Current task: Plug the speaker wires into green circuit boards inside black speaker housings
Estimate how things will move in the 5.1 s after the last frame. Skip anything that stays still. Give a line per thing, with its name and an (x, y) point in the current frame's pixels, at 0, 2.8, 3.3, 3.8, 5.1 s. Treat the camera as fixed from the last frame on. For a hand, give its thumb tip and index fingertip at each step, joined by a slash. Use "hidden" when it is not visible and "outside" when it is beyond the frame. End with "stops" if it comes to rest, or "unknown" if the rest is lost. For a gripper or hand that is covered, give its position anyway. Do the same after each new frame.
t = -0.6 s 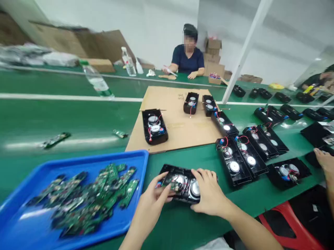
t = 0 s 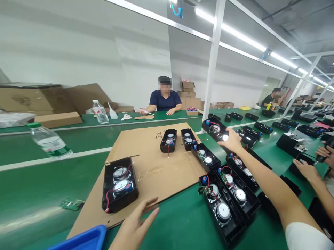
black speaker housing: (216, 130) (218, 148) stops
green circuit board: (72, 204) outside outside hidden outside
left hand: (161, 199)/(162, 192) (51, 201)/(42, 201) outside unknown

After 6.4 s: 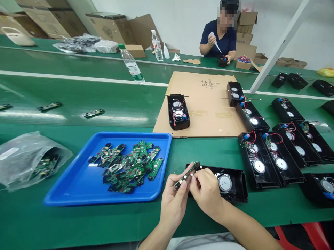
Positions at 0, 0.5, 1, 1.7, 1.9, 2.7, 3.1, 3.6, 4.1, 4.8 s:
green circuit board: (187, 176) (186, 178) (187, 176) (191, 196) (199, 189) (201, 186) (199, 186) (197, 188) (193, 189) (203, 185)
left hand: (186, 181)/(183, 180) (182, 186)/(179, 188) (186, 185)/(185, 170) (196, 201)/(197, 189) (204, 193)/(204, 183) (205, 188)/(208, 179) (203, 187)/(209, 180) (201, 188)/(208, 183) (196, 193)/(198, 185) (206, 186)/(209, 179)
right hand: (195, 176)/(191, 186) (193, 180)/(186, 188) (193, 180)/(188, 184) (208, 178)/(202, 179) (218, 179)/(212, 181) (211, 185)/(208, 193) (209, 186)/(207, 193) (208, 182)/(204, 181) (204, 167)/(201, 171) (215, 185)/(212, 188)

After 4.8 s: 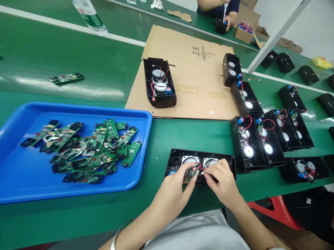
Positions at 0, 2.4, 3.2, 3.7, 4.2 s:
black speaker housing: (200, 167) (270, 83) (306, 97) stops
black speaker housing: (221, 26) (221, 26) (215, 57) (213, 86) (189, 163)
right hand: (205, 172)/(201, 176) (267, 81)/(276, 78) (304, 122)/(307, 111) outside (217, 172)/(212, 169)

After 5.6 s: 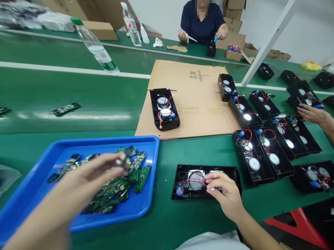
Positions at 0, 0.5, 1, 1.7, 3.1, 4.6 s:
green circuit board: (121, 164) (176, 194) (176, 194) (180, 186) (193, 196) (196, 188)
left hand: (129, 163)/(126, 156) (184, 196)/(183, 192) (182, 199)/(178, 185) (186, 188)/(185, 174) (199, 201)/(195, 188) (195, 193)/(204, 181)
right hand: (208, 187)/(206, 193) (203, 186)/(200, 190) (203, 184)/(201, 190) (189, 184)/(188, 196) (227, 187)/(220, 192) (203, 184)/(204, 192)

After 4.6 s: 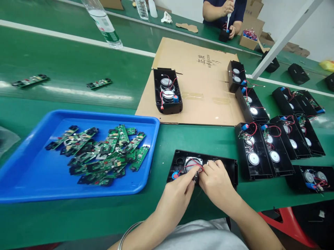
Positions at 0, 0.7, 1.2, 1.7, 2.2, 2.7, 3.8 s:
green circuit board: (192, 174) (194, 171) (195, 171) (194, 177) (188, 181) (194, 172) (199, 174)
left hand: (191, 178)/(201, 168) (194, 176)/(201, 165) (195, 176)/(202, 166) (194, 179)/(203, 171) (189, 186)/(193, 175) (197, 177)/(199, 165) (200, 178)/(206, 172)
right hand: (200, 171)/(200, 180) (204, 172)/(203, 179) (203, 172)/(202, 181) (199, 173)/(198, 171) (200, 161)/(194, 160) (212, 177)/(208, 181) (201, 175)/(204, 178)

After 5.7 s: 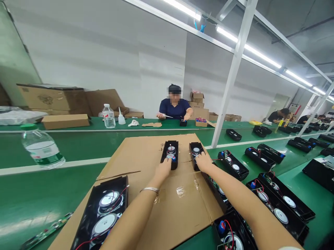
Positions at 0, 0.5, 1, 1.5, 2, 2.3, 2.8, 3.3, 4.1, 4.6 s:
black speaker housing: (170, 154) outside outside hidden hidden hidden hidden hidden hidden hidden
black speaker housing: (198, 155) (190, 173) (178, 202) (176, 204) stops
green circuit board: (51, 229) (51, 229) (51, 229) (51, 229) outside hidden hidden hidden hidden hidden
left hand: (173, 168)/(171, 164) outside unknown

